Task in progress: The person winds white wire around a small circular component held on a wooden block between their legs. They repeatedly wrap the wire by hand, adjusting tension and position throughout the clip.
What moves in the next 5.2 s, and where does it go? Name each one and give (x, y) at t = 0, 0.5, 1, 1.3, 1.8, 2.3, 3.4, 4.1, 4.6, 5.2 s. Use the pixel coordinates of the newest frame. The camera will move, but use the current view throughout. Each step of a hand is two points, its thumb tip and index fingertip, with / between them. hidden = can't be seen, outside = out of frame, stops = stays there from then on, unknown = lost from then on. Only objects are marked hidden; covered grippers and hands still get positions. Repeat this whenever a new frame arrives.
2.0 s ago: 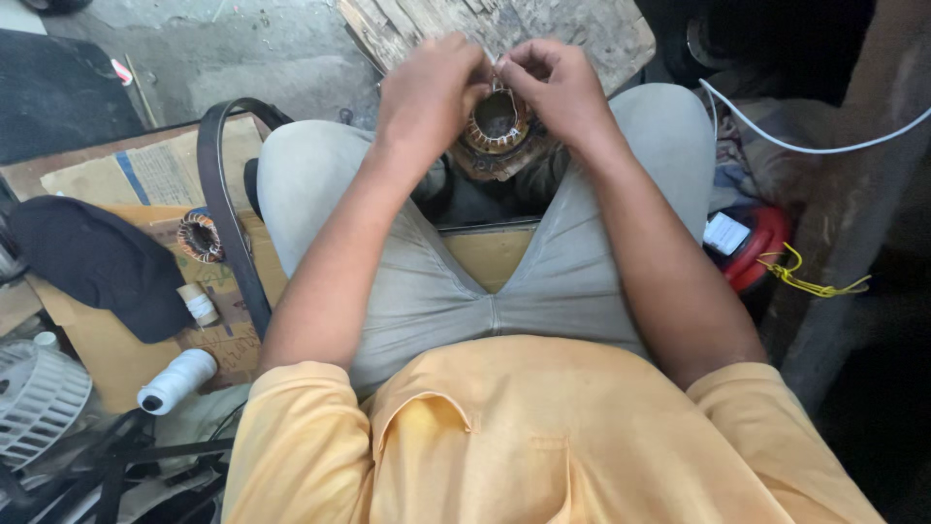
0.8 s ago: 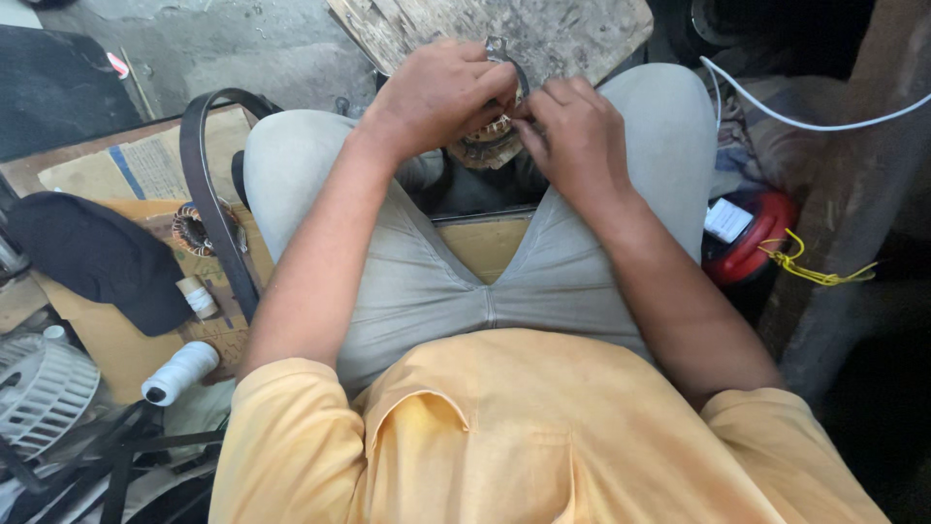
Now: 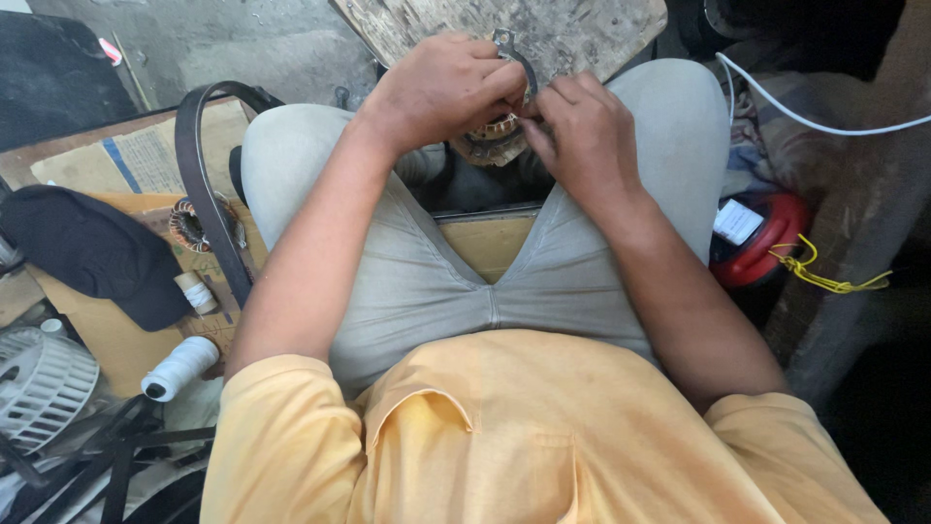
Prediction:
round motor stator with copper coils: (496, 105) (495, 120) (494, 125) (493, 120) (497, 118) (494, 122) (486, 118) (479, 119) (489, 119) (498, 113)
thin white binding string: (516, 116) (519, 115) (519, 115) (516, 112) hidden hidden (519, 103) (496, 77) (479, 58) (440, 14)
left hand: (510, 108)/(501, 92) (512, 110)/(501, 90) (516, 104)/(505, 86) (512, 108)/(506, 86) (516, 105)/(512, 85) (508, 106)/(499, 88) (506, 98)/(514, 81) (452, 70)/(439, 48) (461, 87)/(456, 57) (241, 1)/(234, 4)
right hand: (528, 125)/(539, 115) (530, 124)/(539, 117) (532, 127)/(539, 117) (529, 121)/(536, 111) (527, 113)/(535, 104) (528, 112)/(534, 99) (529, 109)/(538, 97) (481, 86)/(481, 42) (489, 53)/(485, 18) (596, 14)/outside

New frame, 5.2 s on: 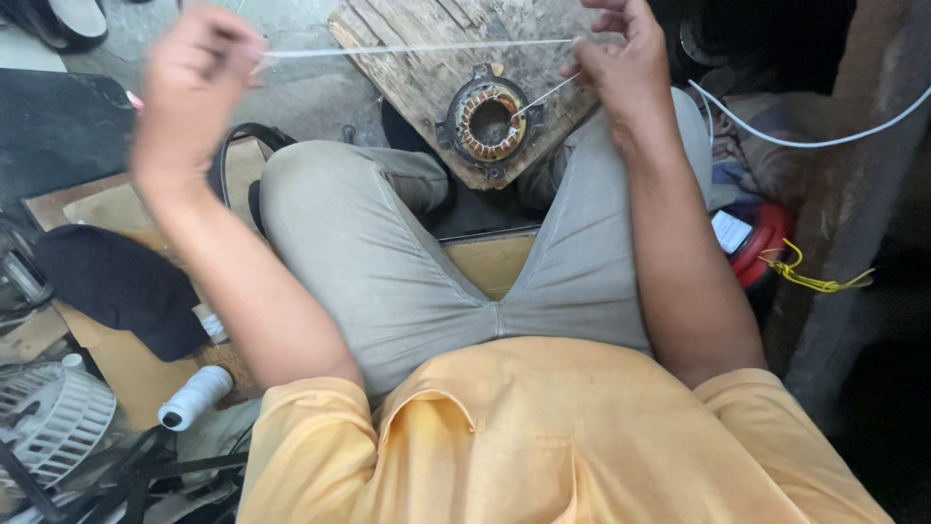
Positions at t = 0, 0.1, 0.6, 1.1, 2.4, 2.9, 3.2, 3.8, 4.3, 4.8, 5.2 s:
round motor stator with copper coils: (489, 121) (489, 121) (489, 121) (489, 121) (507, 89) (497, 95) (477, 94) (474, 96) (470, 103) (471, 93) (469, 86)
thin white binding string: (436, 48) (407, 44) (541, 100) (602, 100) (615, 58) (613, 64) (605, 72) (603, 71) (592, 79) (593, 70) (583, 104)
left hand: (261, 43)/(255, 46) (150, 20)/(157, 30) (518, 105)/(553, 75) (484, 64)/(490, 60) (529, 132)/(537, 100) (495, 131)/(493, 104) (464, 121)/(464, 93) (461, 125)/(464, 97) (449, 138)/(464, 117) (463, 136)/(469, 113) (479, 129)/(481, 122)
right hand: (578, 43)/(592, 2) (592, 37)/outside (574, 104)/(562, 110) (664, 53)/(685, 10) (548, 87)/(559, 82) (531, 116)/(534, 104) (509, 112)/(513, 106) (505, 114)/(511, 106) (495, 146)/(497, 136) (507, 131)/(511, 119) (585, 180)/(586, 176)

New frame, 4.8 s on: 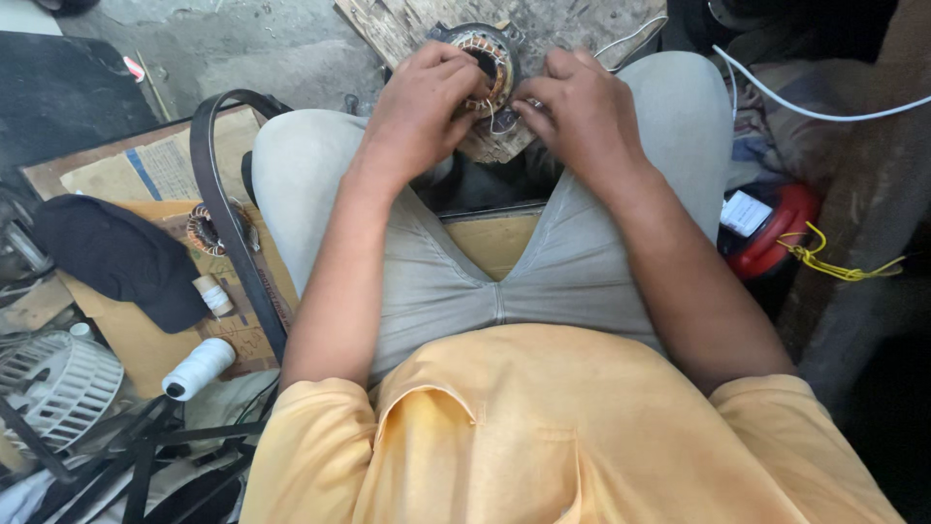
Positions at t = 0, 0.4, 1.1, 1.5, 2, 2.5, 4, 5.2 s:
round motor stator with copper coils: (479, 70) (479, 62) (480, 89) stops
thin white binding string: (618, 41) (605, 83) (619, 45) (618, 46) (610, 47) (596, 49) (592, 55) (535, 77)
left hand: (472, 115)/(478, 90) (489, 107)/(491, 101) (489, 54)/(493, 42) (475, 57)/(491, 47) (482, 68)/(494, 43) (477, 67)/(491, 43) (475, 66)/(491, 39) (475, 68)/(500, 33)
right hand: (520, 110)/(525, 96) (602, 169)/(605, 165) (514, 129)/(519, 117) (510, 118)/(513, 107) (512, 112)/(527, 107) (514, 117)/(510, 101) (505, 124)/(517, 99) (599, 109)/(593, 132)

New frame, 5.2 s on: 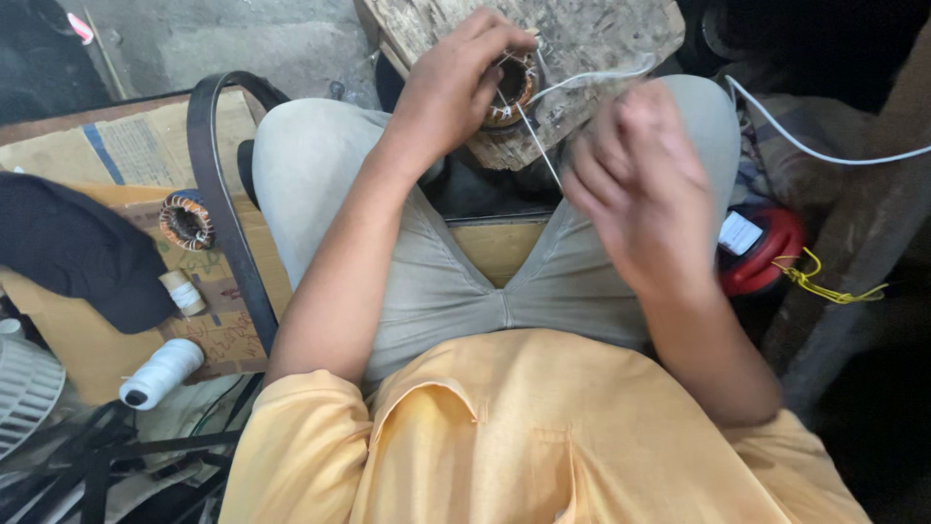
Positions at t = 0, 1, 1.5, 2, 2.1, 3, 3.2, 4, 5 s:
thin white binding string: (567, 84) (506, 120) (563, 147) (566, 183) (577, 171) (539, 159) (574, 169) (588, 151) (552, 170)
white electrical cable: (829, 159) (829, 159) (829, 159) (829, 159) (829, 159) (829, 159) (829, 159) outside (791, 262)
left hand: (497, 73)/(529, 41) (496, 81)/(534, 63) (491, 80)/(530, 42) (514, 88)/(533, 61) (507, 89)/(529, 68) (515, 121)/(516, 103) (523, 114)/(512, 104) (522, 98)/(508, 84) (519, 98)/(510, 82)
right hand: (640, 119)/(632, 140) (512, 140)/(540, 119) (597, 118)/(587, 130) (641, 178)/(624, 186) (622, 181)/(619, 183) (559, 203)/(573, 201) (592, 189)/(594, 194) (768, 45)/(769, 47) (692, 258)/(691, 251)

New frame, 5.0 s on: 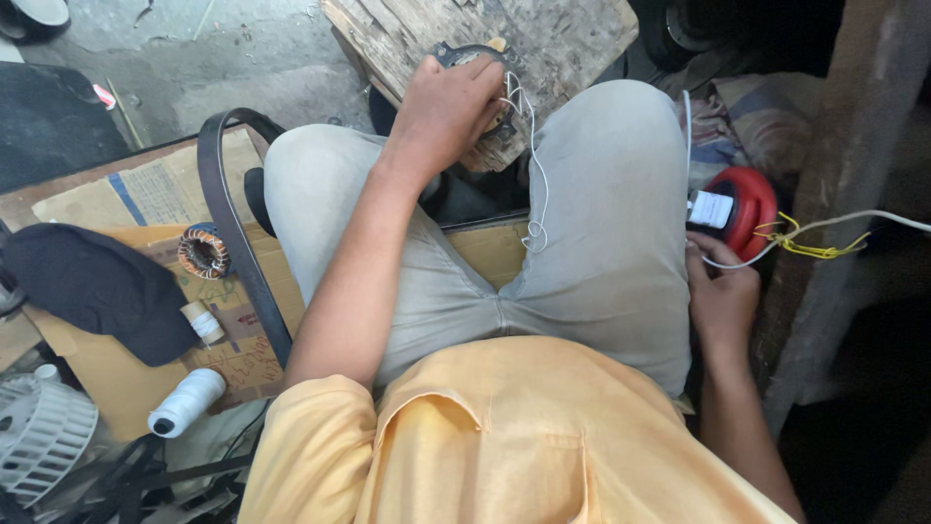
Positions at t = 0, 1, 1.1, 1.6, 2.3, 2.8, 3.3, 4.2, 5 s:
thin white binding string: (541, 169) (558, 163) (558, 162) (564, 164) (563, 159) (553, 162) (532, 172) (587, 155) (590, 147)
white electrical cable: (786, 237) (771, 249) (777, 272) (806, 301) (744, 224) (720, 184) (852, 242) (824, 268) (854, 196)
right hand: (688, 243)/(688, 237) (714, 303)/(714, 291) (708, 299)/(710, 290) (714, 290)/(700, 282) (726, 251)/(747, 215) (706, 166)/(712, 150) (697, 271)/(685, 246) (668, 385)/(664, 369) (735, 215)/(803, 163)

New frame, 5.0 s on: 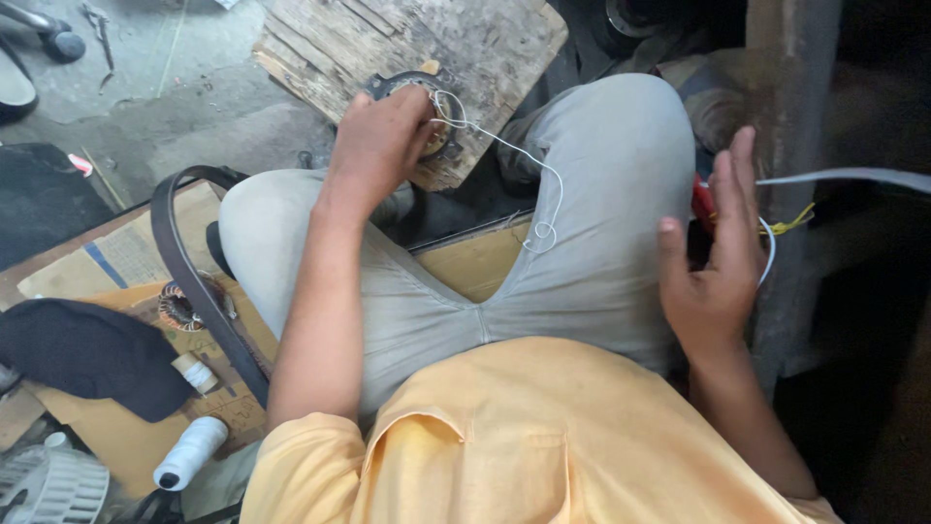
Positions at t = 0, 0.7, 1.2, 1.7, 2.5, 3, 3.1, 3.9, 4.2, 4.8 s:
thin white binding string: (531, 157) (534, 159) (534, 162) (533, 162) (507, 154) (458, 165) (460, 168) (586, 129) (606, 126) (605, 108)
white electrical cable: (793, 179) (742, 204) (829, 195) (776, 311) (793, 298) stops
right hand: (669, 214)/(721, 156) (755, 236)/(772, 224) (838, 229)/(848, 222) (799, 245)/(799, 237) (524, 232)/(525, 192) (479, 199)/(490, 195) (487, 210)/(496, 209) (612, 167)/(639, 127) (499, 222)/(506, 218) (483, 218)/(483, 217)

